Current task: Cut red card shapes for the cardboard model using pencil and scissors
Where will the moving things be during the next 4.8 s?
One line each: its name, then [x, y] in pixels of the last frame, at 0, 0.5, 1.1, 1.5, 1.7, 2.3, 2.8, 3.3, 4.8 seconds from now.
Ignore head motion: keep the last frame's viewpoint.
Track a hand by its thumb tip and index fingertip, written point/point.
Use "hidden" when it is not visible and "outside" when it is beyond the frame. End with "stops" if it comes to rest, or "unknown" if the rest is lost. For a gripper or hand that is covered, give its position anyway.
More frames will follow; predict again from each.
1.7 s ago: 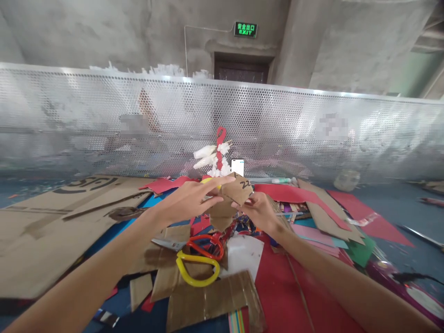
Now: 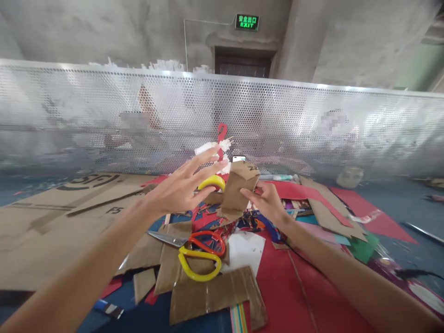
cardboard tube model with looped handle: [237, 190] [252, 179] [255, 176] [256, 175] [256, 174] [258, 169] [264, 167] [262, 186] [263, 187]
yellow-handled scissors: [192, 258] [192, 258] [192, 258] [192, 258] [192, 258] [192, 258] [192, 258] [210, 270] [193, 217]
red-handled scissors: [205, 242] [205, 242] [205, 242] [205, 242] [205, 242] [205, 242] [205, 242] [219, 253] [196, 206]
left hand: [210, 188]/[228, 168] [186, 231]/[190, 224] [202, 211]/[201, 210] [204, 214]/[202, 212] [204, 213]/[202, 214] [216, 222]/[223, 220] [203, 214]/[207, 216] [210, 290]/[230, 254] [192, 221]/[185, 219]
right hand: [242, 190]/[241, 188] [257, 176]/[256, 178] [259, 174]/[259, 176] [260, 173]/[260, 175] [261, 172]/[260, 174] [265, 166]/[264, 167] [275, 161]/[275, 167] [274, 180]/[273, 185] [272, 183]/[269, 186]

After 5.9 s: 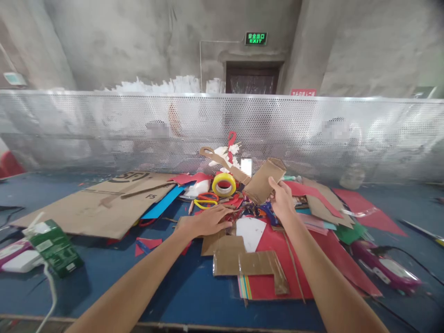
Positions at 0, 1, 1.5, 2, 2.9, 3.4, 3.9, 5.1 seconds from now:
cardboard tube model with looped handle: [263, 181] [259, 180] [254, 176] [250, 173] [243, 192] [245, 186] [246, 181] [251, 183]
stepped brown cardboard offcut: [234, 254] [231, 248] [261, 193] [262, 189] [228, 145] [260, 178] [310, 235] [231, 244]
left hand: [231, 223]/[234, 211] [208, 215]/[210, 204] [221, 192]/[219, 192] [229, 190]/[228, 190] [207, 176]/[208, 180] [224, 187]/[227, 186] [239, 204]/[239, 207] [214, 199]/[214, 202]

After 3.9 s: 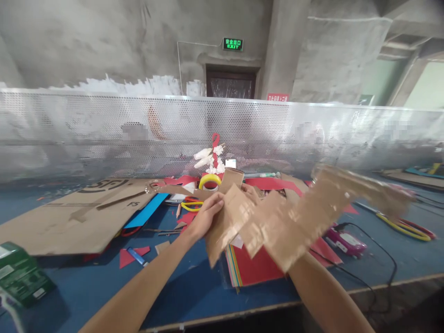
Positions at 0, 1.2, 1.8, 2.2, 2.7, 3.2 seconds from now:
cardboard tube model with looped handle: [232, 180] [236, 182] [233, 188] [232, 188] [240, 180] [252, 178]
stepped brown cardboard offcut: [288, 222] [219, 241] stops
left hand: [226, 202]/[227, 205] [202, 201]/[202, 204] [212, 205]/[213, 207] [212, 205]/[212, 208] [208, 197]/[206, 204] [189, 208]/[188, 210]
right hand: [238, 182]/[236, 181] [244, 180]/[241, 179] [241, 184]/[238, 187] [240, 184]/[238, 187] [246, 178]/[243, 182] [253, 175]/[256, 180]

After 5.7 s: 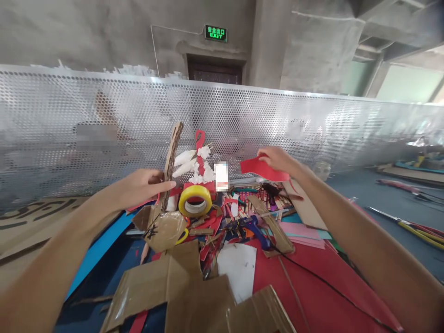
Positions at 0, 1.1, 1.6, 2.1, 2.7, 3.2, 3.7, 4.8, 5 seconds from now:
cardboard tube model with looped handle: [165, 225] [177, 222] [175, 216] [174, 224] [174, 227] [185, 224] [181, 225] [173, 223] [171, 224]
L-shaped red card: [265, 169] [222, 247] [215, 251] [217, 254] [215, 260] [243, 258] [218, 253] [211, 267] [209, 267]
left hand: [176, 184]/[170, 188] [188, 180]/[187, 160] [190, 181]/[195, 190] [190, 181]/[193, 193] [190, 184]/[190, 199] [193, 189]/[198, 192] [195, 192]/[191, 199] [194, 197]/[188, 212] [191, 205]/[192, 209]
right hand: [260, 159]/[257, 160] [209, 215]/[207, 213] [203, 216]/[202, 213] [203, 218]/[203, 216] [206, 218]/[202, 218] [218, 211]/[219, 213] [196, 217]/[203, 210] [192, 226]/[192, 222] [192, 226]/[190, 222]

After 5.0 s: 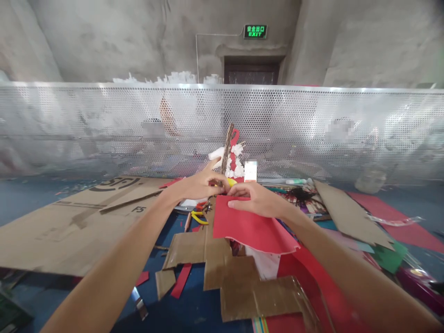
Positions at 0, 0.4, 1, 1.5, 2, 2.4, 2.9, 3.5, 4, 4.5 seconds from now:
cardboard tube model with looped handle: [212, 202] [211, 202] [211, 203] [210, 202] [210, 205] [209, 205] [212, 189] [210, 189] [209, 189] [194, 190]
L-shaped red card: [251, 226] [251, 226] [251, 226] [251, 225] [251, 225] [250, 225] [250, 223] [248, 225] [247, 223] [236, 222]
left hand: [228, 189]/[228, 193] [221, 189]/[224, 197] [216, 192]/[221, 199] [218, 190]/[221, 197] [227, 197]/[223, 198] [225, 197]/[223, 197] [224, 203]/[223, 197] [224, 202]/[220, 200] [222, 199]/[219, 197] [207, 198]/[206, 195]
right hand: [229, 205]/[227, 203] [229, 204]/[227, 200] [228, 205]/[227, 200] [228, 202]/[227, 199] [228, 202]/[227, 198] [227, 203]/[226, 197] [228, 203]/[228, 196] [228, 205]/[227, 198] [228, 203]/[226, 194] [241, 206]/[235, 199]

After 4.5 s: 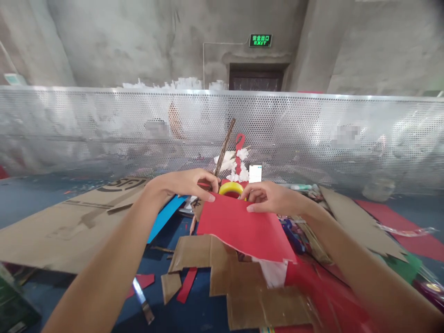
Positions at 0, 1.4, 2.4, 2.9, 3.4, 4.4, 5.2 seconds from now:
cardboard tube model with looped handle: [203, 192] [193, 199] [199, 192] [198, 191] [199, 192] [203, 197] [202, 195]
L-shaped red card: [244, 227] [232, 221] [250, 194] [251, 191] [252, 192] [234, 204] [232, 203]
left hand: [216, 201]/[214, 198] [206, 196]/[201, 196] [210, 185]/[207, 185] [212, 182]/[208, 181] [210, 182]/[207, 180] [213, 189]/[213, 188] [212, 189]/[213, 188]
right hand: [249, 210]/[243, 203] [265, 215]/[258, 211] [283, 173]/[278, 168] [283, 172]/[280, 169] [285, 173]/[282, 170] [191, 234]/[187, 232] [186, 227]/[186, 228]

